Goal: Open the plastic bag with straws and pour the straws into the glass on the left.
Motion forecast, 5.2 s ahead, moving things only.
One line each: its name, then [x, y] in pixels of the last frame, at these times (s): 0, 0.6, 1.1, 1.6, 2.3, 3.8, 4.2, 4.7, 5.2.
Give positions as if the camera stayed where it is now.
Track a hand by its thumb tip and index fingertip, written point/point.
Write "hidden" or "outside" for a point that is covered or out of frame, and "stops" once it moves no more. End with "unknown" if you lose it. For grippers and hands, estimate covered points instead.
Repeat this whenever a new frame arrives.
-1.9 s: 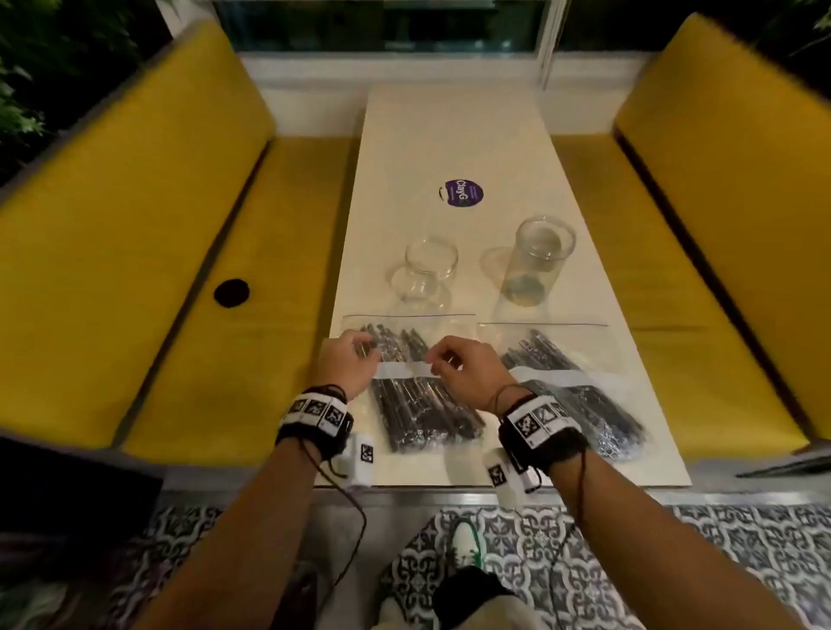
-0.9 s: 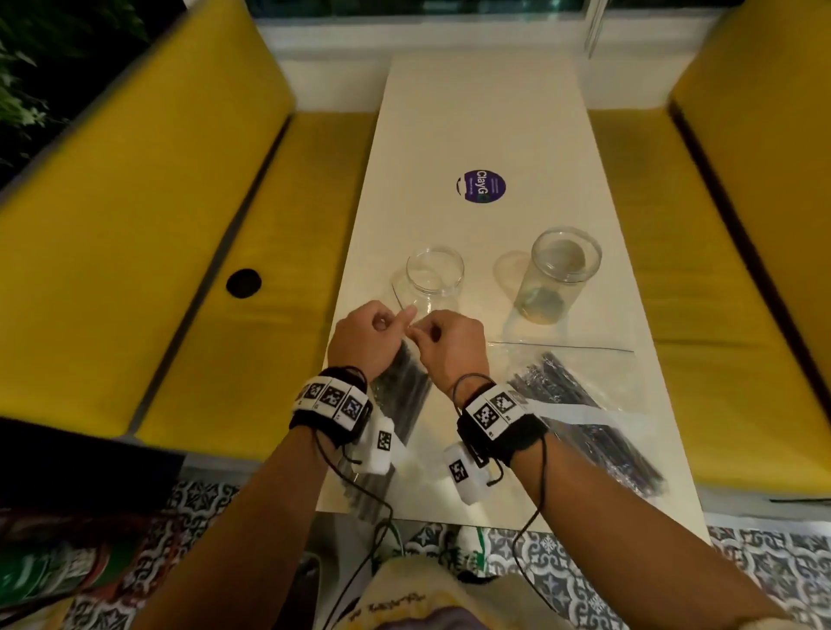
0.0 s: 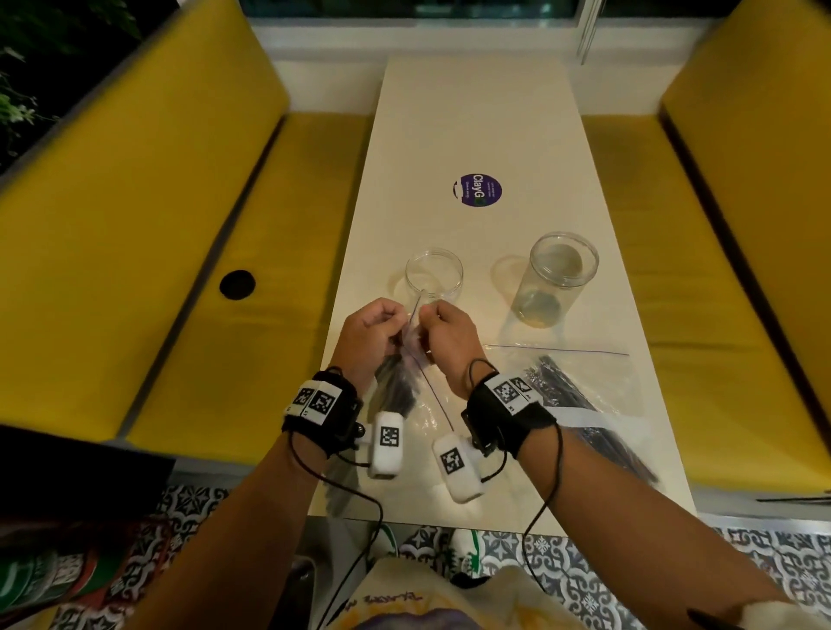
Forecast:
clear zip plastic bag: [410, 396] [414, 388] [410, 381] [410, 398] [400, 395] [415, 405] [373, 355] [384, 343] [384, 334]
bunch of thick black wrapped straws: [395, 396] [393, 384] [399, 377] [414, 405] [403, 402] [409, 388] [357, 349] [369, 344] [369, 339]
left hand: [400, 319]/[409, 324] [405, 308]/[401, 323] [373, 321]/[376, 323] [367, 322]/[373, 343] [351, 314]/[356, 339] [419, 344]/[422, 325] [352, 300]/[365, 302] [333, 311]/[365, 312] [337, 314]/[357, 315]
right hand: [423, 313]/[419, 330] [430, 328]/[420, 329] [424, 351]/[432, 324] [478, 322]/[459, 318] [399, 388]/[441, 311] [417, 321]/[413, 311] [404, 340]/[409, 312] [393, 343]/[408, 324] [411, 329]/[424, 304]

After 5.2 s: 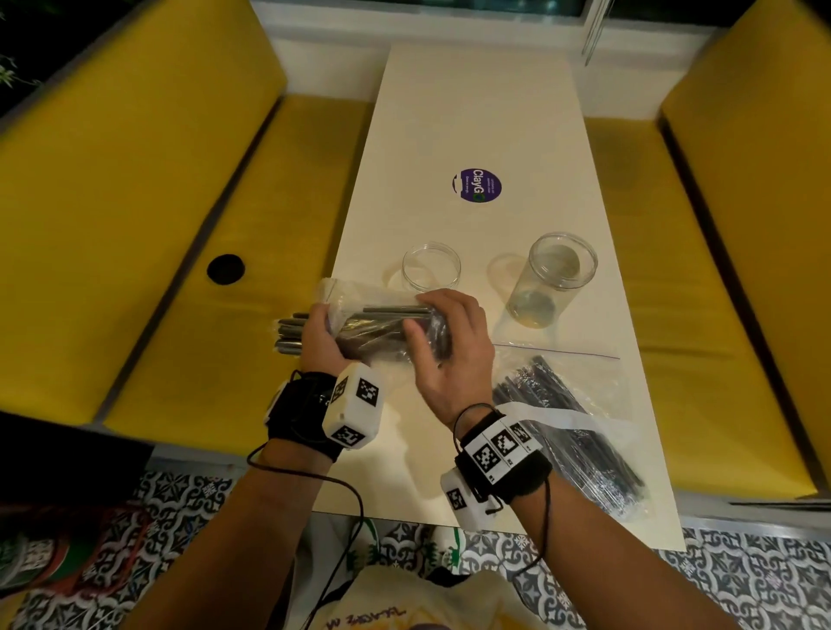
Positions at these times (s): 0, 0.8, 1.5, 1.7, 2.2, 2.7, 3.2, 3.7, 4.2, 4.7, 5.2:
clear zip plastic bag: [379, 327] [428, 281] [458, 246] [513, 196] [497, 218] [462, 218] [432, 230] [422, 231] [437, 210] [454, 190] [471, 278]
bunch of thick black wrapped straws: [364, 333] [420, 291] [464, 252] [513, 210] [498, 235] [475, 236] [440, 247] [433, 256] [442, 251] stops
left hand: [331, 305]/[352, 306] [400, 277]/[414, 274] [397, 248]/[444, 274] [390, 307]/[396, 317] [450, 301]/[406, 254] [452, 306]/[414, 250] [450, 302]/[417, 258] [444, 311]/[413, 278] [456, 309]/[415, 278] [454, 307]/[410, 270] [374, 283]/[372, 269]
right hand: [409, 324]/[422, 299] [462, 244]/[467, 235] [494, 204]/[522, 184] [566, 157]/[595, 133] [547, 195]/[564, 182] [510, 173]/[513, 166] [417, 211]/[446, 170] [426, 230]/[440, 169] [438, 214]/[472, 163] [485, 189]/[500, 156] [532, 265]/[532, 234]

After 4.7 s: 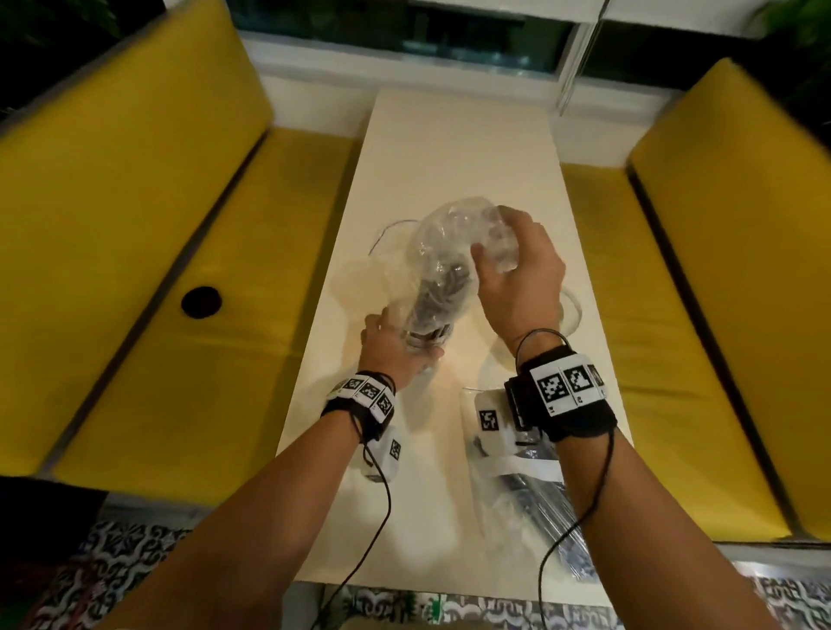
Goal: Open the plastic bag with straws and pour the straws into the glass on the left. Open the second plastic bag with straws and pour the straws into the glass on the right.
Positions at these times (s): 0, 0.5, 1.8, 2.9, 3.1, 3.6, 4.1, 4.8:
clear zip plastic bag: [448, 249] [463, 338] [408, 418] [380, 413] stops
clear zip plastic bag: [523, 481] [523, 481] [515, 472] [582, 490] [583, 493] [576, 479] [584, 483] [587, 469]
bunch of thin black wrapped straws: [535, 494] [535, 494] [515, 485] [596, 524] [596, 525] [583, 518] [590, 522] [594, 489]
left hand: [442, 354]/[397, 313] [362, 332]/[361, 319] [407, 398]/[413, 379] [550, 359]/[555, 388] [578, 362]/[562, 366] [560, 372]/[563, 373] [564, 369]/[573, 375] [574, 342]/[575, 357]
right hand: [476, 245]/[492, 214] [529, 334]/[529, 302] [521, 402]/[506, 395] [573, 408]/[570, 417] [576, 399]/[575, 411] [572, 401]/[572, 410] [585, 365]/[584, 369] [599, 357]/[598, 383]

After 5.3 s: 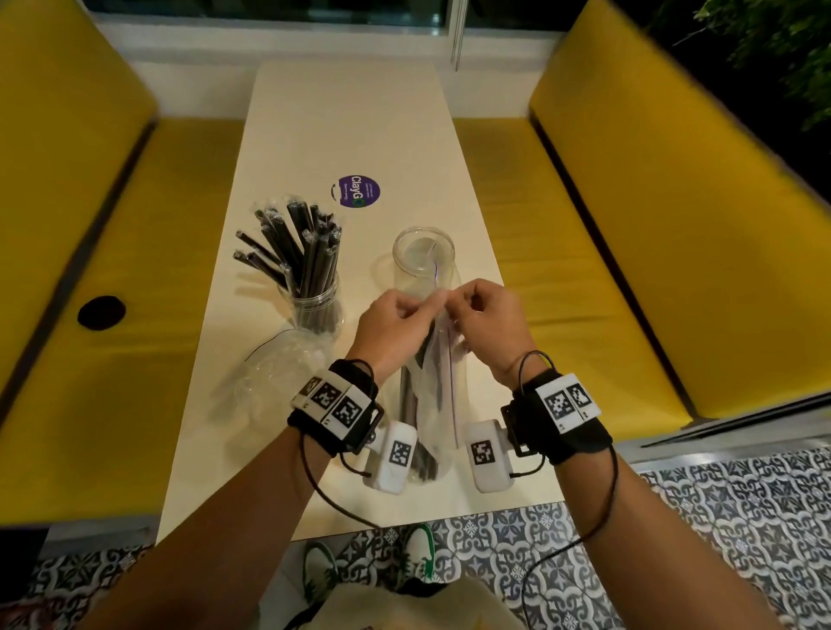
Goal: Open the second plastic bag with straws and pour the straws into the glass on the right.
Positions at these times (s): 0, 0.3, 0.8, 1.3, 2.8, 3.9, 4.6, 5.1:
clear zip plastic bag: [432, 377] [428, 351] [428, 339] [435, 350] [431, 352] [448, 287] [489, 277] [523, 190]
bunch of thin black wrapped straws: [421, 396] [423, 360] [425, 351] [440, 367] [428, 345] [418, 275] [468, 288] [513, 196]
left hand: [441, 290]/[431, 309] [391, 285]/[403, 294] [409, 283]/[409, 296] [390, 255]/[414, 288] [447, 306]/[421, 293] [423, 233]/[421, 232] [457, 263]/[481, 257] [417, 297]/[400, 291]
right hand: [447, 294]/[451, 311] [468, 281]/[473, 289] [473, 286]/[463, 287] [423, 365]/[452, 293] [451, 305]/[454, 300] [505, 289]/[504, 283] [513, 256]/[553, 236] [579, 159]/[604, 151]

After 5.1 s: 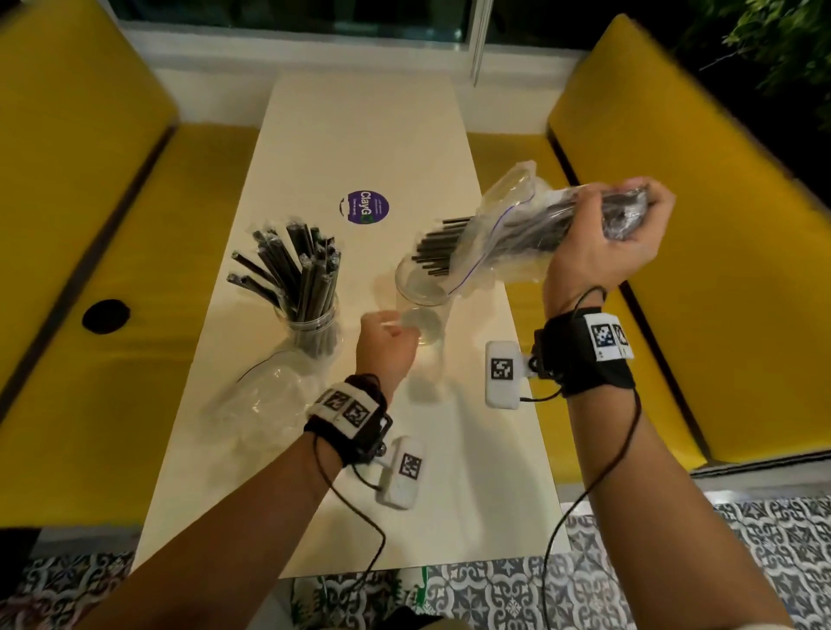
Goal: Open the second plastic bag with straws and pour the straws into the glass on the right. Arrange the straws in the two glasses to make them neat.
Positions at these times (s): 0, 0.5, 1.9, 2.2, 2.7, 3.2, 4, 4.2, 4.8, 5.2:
clear zip plastic bag: [532, 227] [476, 244] [446, 205] [480, 234] [417, 407] [415, 421] stops
bunch of thin black wrapped straws: [522, 231] [474, 249] [426, 273] [426, 273] [426, 273] [426, 273] [430, 261] [428, 259] [418, 265] [420, 266]
left hand: [417, 327]/[401, 319] [435, 318]/[401, 262] [441, 319]/[401, 280] [436, 323]/[392, 278] [399, 374]/[407, 362] [397, 431]/[400, 401] [445, 305]/[405, 262] [443, 308]/[403, 262] stops
right hand: [594, 197]/[622, 191] [521, 206]/[533, 201] [463, 211]/[494, 154] [524, 245]/[560, 200] [434, 405]/[445, 371] [430, 420]/[420, 412] [435, 245]/[453, 219] [408, 257]/[449, 208] [396, 242]/[410, 197] [411, 207]/[436, 181]

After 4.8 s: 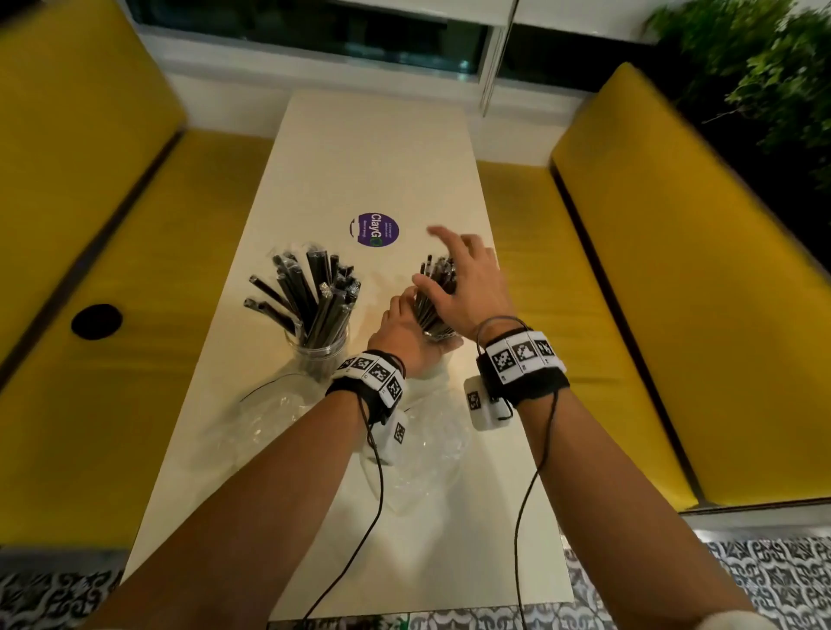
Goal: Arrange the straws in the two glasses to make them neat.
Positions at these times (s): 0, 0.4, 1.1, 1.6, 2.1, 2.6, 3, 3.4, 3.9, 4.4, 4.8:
bunch of thin black wrapped straws: [436, 299] [439, 301] [441, 300] [436, 303] [432, 307] [440, 310] [441, 307] [436, 307] [438, 311] [435, 321] [435, 318]
right hand: [417, 276]/[434, 232] [437, 245]/[461, 219] [428, 299]/[450, 252] [426, 263]/[430, 250] [440, 278]/[435, 259] [453, 274]/[451, 264] [429, 294]/[450, 257] [446, 287]/[455, 249] [444, 264]/[441, 262] [436, 273]/[441, 285] [436, 279]/[438, 274]

